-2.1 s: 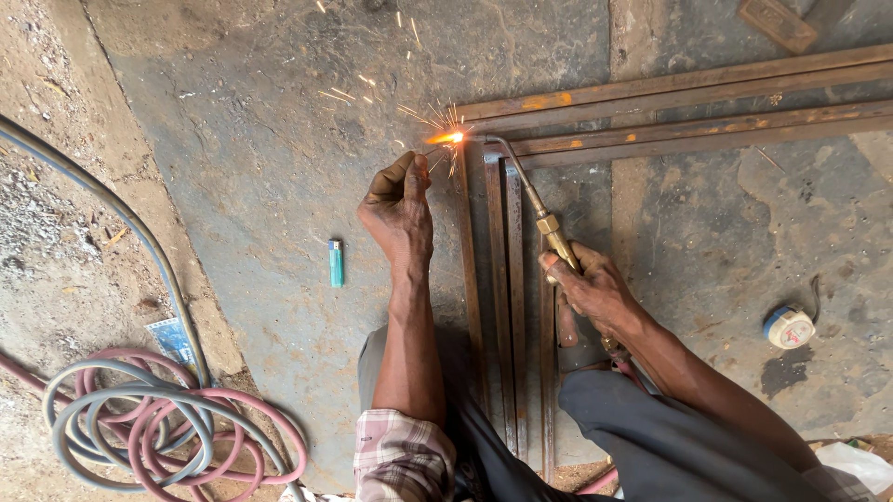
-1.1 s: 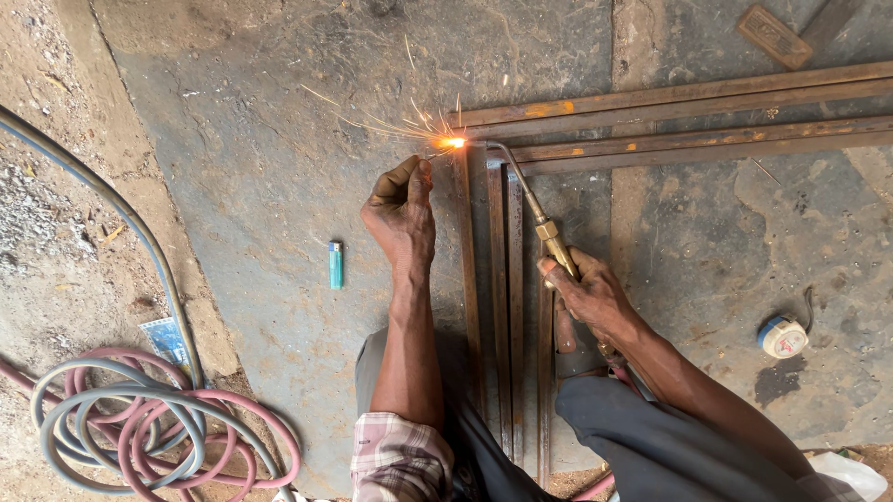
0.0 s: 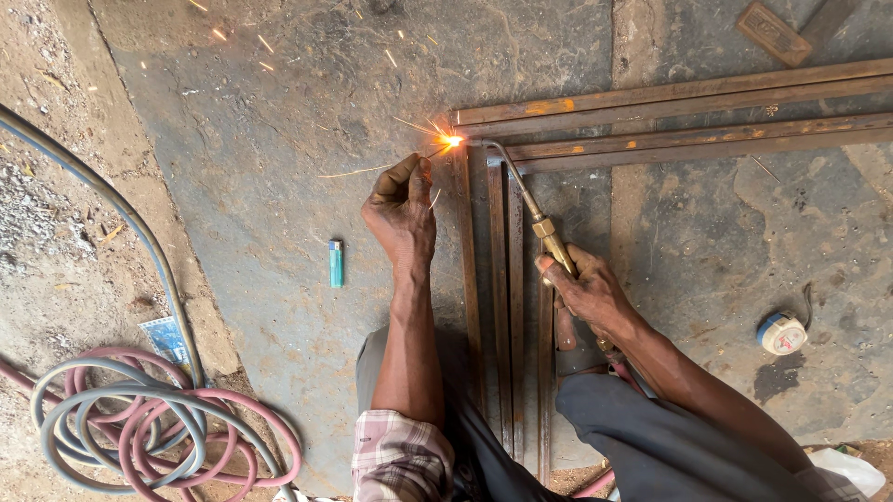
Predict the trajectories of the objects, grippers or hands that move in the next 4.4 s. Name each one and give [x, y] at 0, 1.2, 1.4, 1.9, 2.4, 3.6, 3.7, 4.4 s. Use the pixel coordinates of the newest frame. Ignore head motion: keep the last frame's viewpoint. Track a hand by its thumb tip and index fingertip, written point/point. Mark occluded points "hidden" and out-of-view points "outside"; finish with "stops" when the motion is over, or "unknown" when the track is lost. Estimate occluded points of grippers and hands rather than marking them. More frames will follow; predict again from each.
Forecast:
brass gas welding torch: [546, 230] [561, 226] [647, 225] [725, 308] [742, 309] [722, 305] [723, 306] [727, 273]
thin filler wire: [435, 153] [427, 148] [364, 159] [348, 162] stops
L-shaped welded steel frame: [470, 132] [470, 132] [470, 132] [455, 139] [480, 144] [498, 146] stops
short rusty steel bar: [544, 354] [544, 354] [544, 354] [544, 354] [544, 354] [467, 329] [469, 323] [473, 283]
left hand: [423, 164]/[418, 157] [408, 164]/[405, 159] [352, 172]/[337, 167] [488, 305]/[457, 292] [535, 314]/[473, 282] [445, 206]/[428, 194] [452, 191]/[432, 176] [478, 282]/[458, 223]
right hand: [542, 260]/[547, 276] [555, 258]/[549, 260] [626, 262]/[615, 257] [696, 332]/[685, 322] [708, 331]/[697, 322] [690, 330]/[681, 322] [691, 331]/[682, 323] [697, 312]/[680, 293]

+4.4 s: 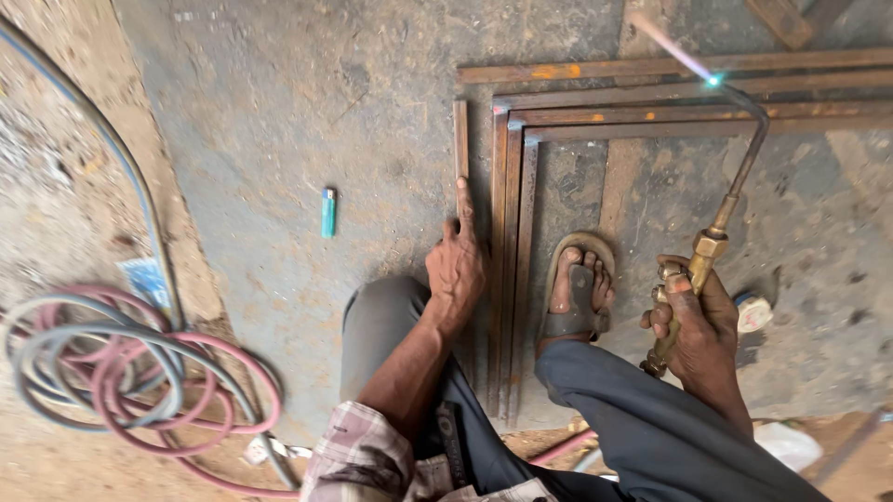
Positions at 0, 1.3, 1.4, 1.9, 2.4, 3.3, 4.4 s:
brass gas welding torch: [709, 245] [717, 185] [713, 182] [704, 183] [692, 178] [605, 149] [594, 148]
short rusty steel bar: [465, 244] [485, 212] stops
left hand: [468, 245]/[454, 184] [492, 231]/[486, 173] [492, 230]/[487, 172] [493, 229]/[487, 170] [490, 227]/[482, 167] [493, 228]/[486, 169] [497, 228]/[490, 169]
right hand: [678, 280]/[663, 263] [684, 245]/[689, 222] [679, 243]/[687, 221] [673, 242]/[680, 220] [665, 237]/[673, 217] [607, 197]/[635, 181] [596, 196]/[629, 181]

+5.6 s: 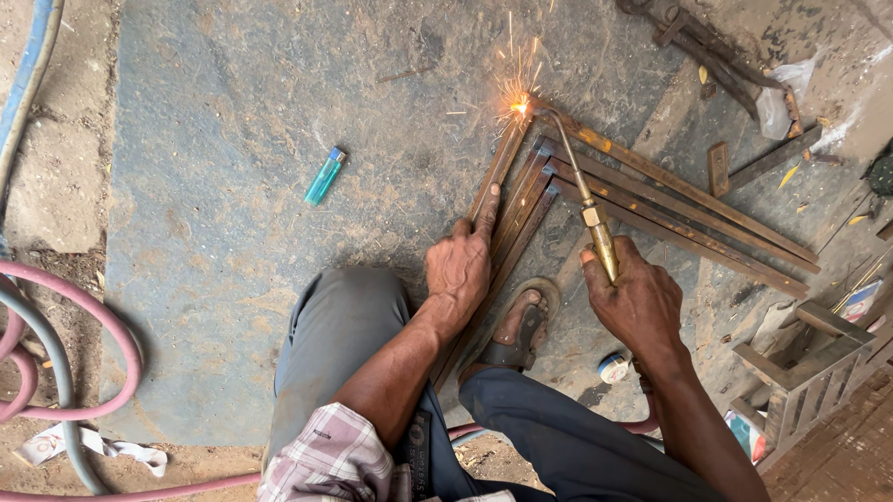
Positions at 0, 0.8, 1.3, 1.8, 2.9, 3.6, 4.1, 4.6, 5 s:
brass gas welding torch: [593, 218] [593, 217] [600, 216] [601, 233] [589, 228] [634, 233] [688, 251] stops
left hand: [468, 247]/[487, 191] [468, 246]/[486, 194] [467, 243]/[487, 194] [465, 249]/[484, 190] [465, 248]/[481, 188] [463, 248]/[481, 189] [452, 245]/[477, 191] [428, 189]/[417, 147] [357, 76]/[367, 58]
right hand: [585, 259]/[608, 251] [584, 258]/[608, 250] [590, 257]/[607, 253] [589, 267]/[598, 265] [577, 266]/[587, 259] [607, 260]/[605, 259] [651, 279]/[648, 271] stops

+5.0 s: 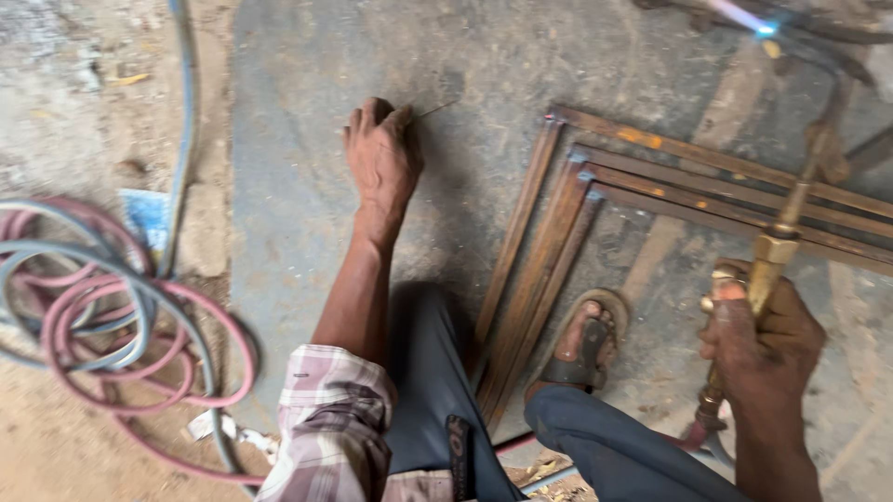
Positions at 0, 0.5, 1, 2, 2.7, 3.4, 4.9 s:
brass gas welding torch: [774, 248] [743, 230] [659, 207] [670, 213] stops
thin filler wire: [430, 112] [477, 117] [524, 122] [531, 119] stops
left hand: [402, 120]/[409, 104] [465, 148]/[467, 130] [506, 117]/[517, 117] [530, 119]/[532, 114] stops
right hand: [720, 282]/[722, 270] [723, 285]/[749, 282] [656, 252]/[686, 250] [663, 262]/[697, 265] [665, 262]/[701, 261] stops

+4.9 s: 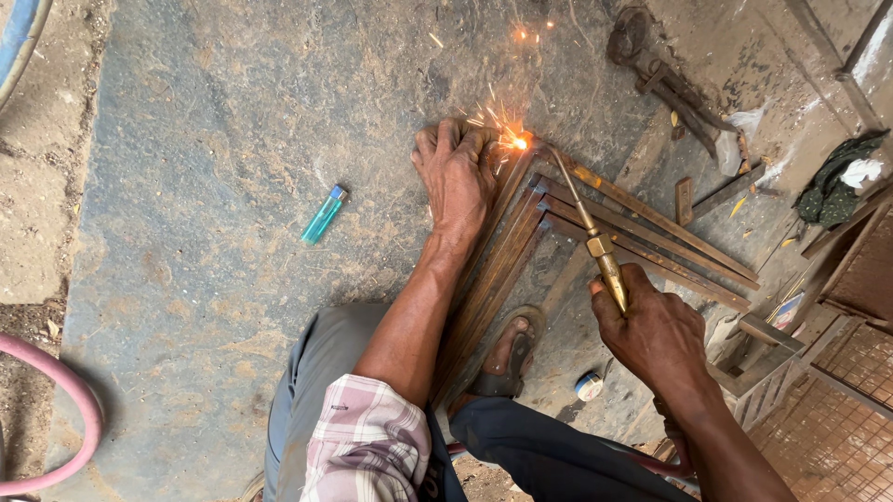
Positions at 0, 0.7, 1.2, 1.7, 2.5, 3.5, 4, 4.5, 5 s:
brass gas welding torch: [600, 245] [596, 246] [618, 255] [587, 292] [517, 266] [509, 262] stops
thin filler wire: [502, 142] hidden hidden [549, 159] [525, 161] stops
left hand: [493, 140]/[493, 130] [496, 140]/[490, 134] [461, 124]/[468, 112] [510, 159]/[515, 112] [478, 168]/[479, 120] [483, 166]/[479, 122] [480, 167]/[475, 123] stops
right hand: [594, 291]/[614, 289] [592, 289]/[615, 287] [614, 300]/[628, 298] [567, 313]/[553, 309] [507, 288]/[495, 300] [499, 290]/[488, 296] stops

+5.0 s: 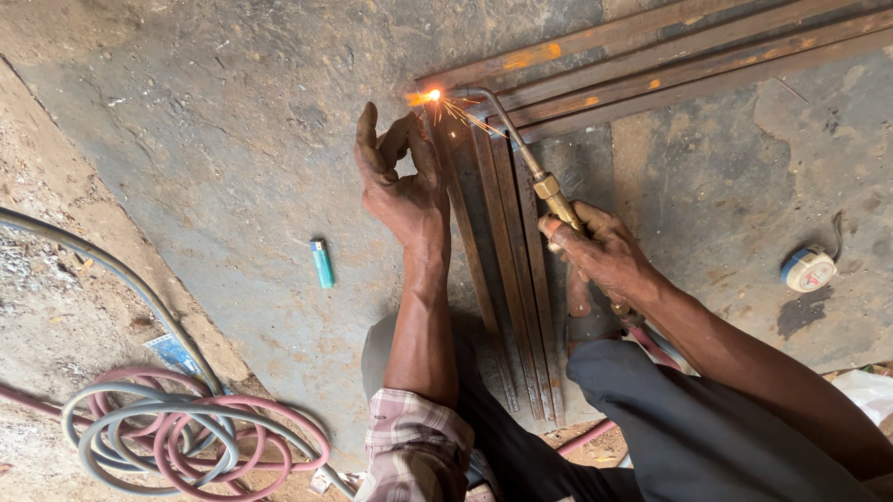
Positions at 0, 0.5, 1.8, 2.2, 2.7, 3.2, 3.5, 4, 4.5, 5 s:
brass gas welding torch: [547, 187] [547, 187] [582, 225] [554, 244] [576, 250] [582, 222] [618, 211] [556, 193] [544, 190] [543, 190]
thin filler wire: [421, 106] [424, 104] [464, 115] [464, 115] hidden hidden hidden hidden hidden hidden
thin filler wire: hidden hidden hidden hidden hidden [519, 201] [452, 201] [333, 201] [385, 146] [389, 144]
left hand: [417, 131]/[367, 111] [424, 134]/[370, 111] [634, 222]/[593, 241] [587, 239]/[556, 250] [603, 257]/[581, 253] [623, 241]/[586, 219] [502, 244]/[519, 238] [352, 199]/[318, 179] [352, 188]/[340, 170] [358, 186]/[347, 166]
right hand: [546, 225]/[546, 233] [548, 228]/[551, 238] [610, 260]/[606, 221] [671, 98]/[678, 81] [637, 263]/[643, 242] [609, 277]/[591, 245] [625, 267]/[594, 246] [556, 233]/[552, 231] [543, 229]/[551, 233] [542, 228]/[551, 233]

